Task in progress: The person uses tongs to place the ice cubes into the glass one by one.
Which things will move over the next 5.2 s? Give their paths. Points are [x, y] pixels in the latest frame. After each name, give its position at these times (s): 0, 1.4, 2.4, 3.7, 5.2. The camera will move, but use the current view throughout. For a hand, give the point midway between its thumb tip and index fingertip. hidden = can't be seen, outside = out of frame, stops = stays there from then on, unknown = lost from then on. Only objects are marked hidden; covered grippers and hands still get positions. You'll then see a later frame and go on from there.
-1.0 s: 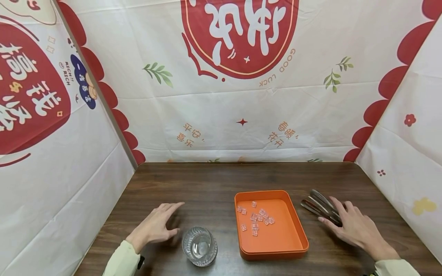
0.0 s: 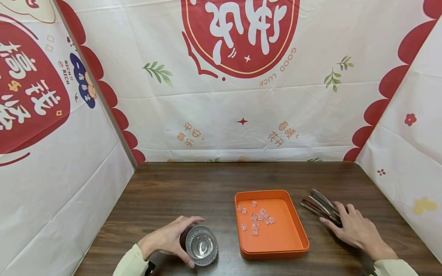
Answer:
ribbed clear glass: [202, 245] [203, 243] [203, 233] [206, 229] [213, 228]
metal tongs: [333, 213] [335, 214] [339, 209] [327, 204] [307, 204]
left hand: [206, 241] [213, 241] [214, 230] [216, 228] [224, 225]
right hand: [334, 212] [337, 214] [334, 205] [319, 200] [300, 202]

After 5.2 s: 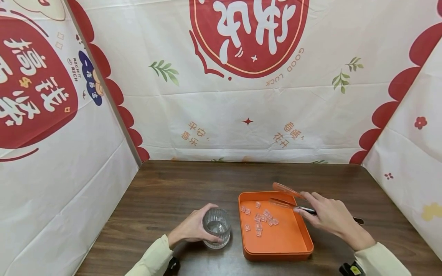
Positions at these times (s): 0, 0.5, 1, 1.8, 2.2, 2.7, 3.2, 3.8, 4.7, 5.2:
metal tongs: [312, 206] [305, 208] [296, 211] [292, 213] [289, 214] [288, 214] [290, 213] [291, 210] [293, 208] [294, 206]
clear ice cube: [258, 218] [258, 218] [258, 218] [258, 218] [258, 218] [258, 215] [258, 213] [258, 208] [257, 204] [256, 202]
right hand: [305, 204] [298, 208] [290, 214] [285, 216] [283, 216] [283, 218] [285, 218] [286, 214] [288, 211] [287, 210]

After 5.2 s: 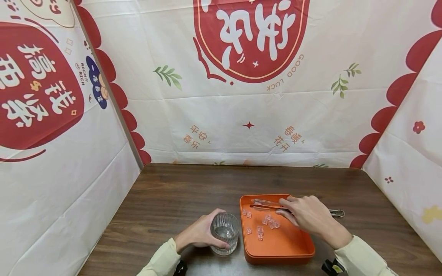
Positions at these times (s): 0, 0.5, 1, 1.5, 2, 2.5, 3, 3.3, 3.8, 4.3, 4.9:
metal tongs: [295, 209] [292, 205] [277, 207] [268, 211] [266, 212] [266, 212] [271, 211] [277, 208] [286, 206] [288, 207] [285, 213]
clear ice cube: [257, 204] [253, 201] [238, 205] [230, 211] [228, 213] [227, 232] stops
right hand: [288, 212] [284, 209] [271, 213] [262, 217] [261, 218] [261, 219] [265, 216] [269, 213] [276, 210] [279, 209] [278, 214]

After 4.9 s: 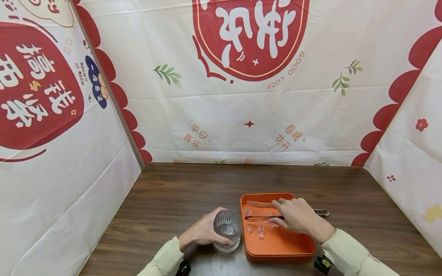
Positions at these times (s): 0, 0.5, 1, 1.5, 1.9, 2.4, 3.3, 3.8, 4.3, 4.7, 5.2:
metal tongs: [285, 212] [285, 211] [284, 212] [285, 212] [286, 211] [289, 210] [296, 206] [300, 204] [301, 203] [298, 203] [288, 207]
clear ice cube: [250, 213] [250, 213] [250, 213] [250, 209] [250, 209] [251, 210] [255, 204] [256, 200] [255, 198] [250, 199] [239, 205]
right hand: [279, 213] [279, 213] [278, 214] [279, 215] [281, 216] [283, 214] [289, 209] [293, 208] [293, 206] [289, 207] [280, 211]

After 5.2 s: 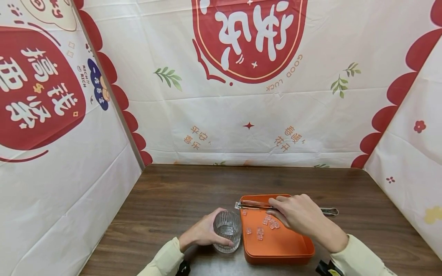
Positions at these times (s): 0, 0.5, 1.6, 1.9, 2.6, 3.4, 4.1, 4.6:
metal tongs: [287, 208] [276, 212] [271, 217] [272, 217] [277, 216] [292, 210] stops
clear ice cube: [238, 205] [229, 213] [228, 230] [228, 230] [228, 230] hidden hidden hidden
right hand: [279, 212] [269, 217] [265, 223] [265, 223] [267, 219] [282, 211] stops

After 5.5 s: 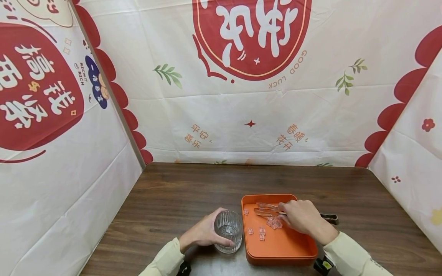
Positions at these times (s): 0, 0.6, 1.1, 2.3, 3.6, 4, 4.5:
metal tongs: [294, 214] [295, 214] [295, 213] [297, 210] [294, 210] [289, 211] [282, 212]
clear ice cube: [262, 208] [260, 209] [259, 207] [257, 203] [248, 202] [241, 205] [234, 208]
right hand: [288, 215] [289, 216] [288, 215] [290, 213] [284, 213] [280, 214] [272, 216]

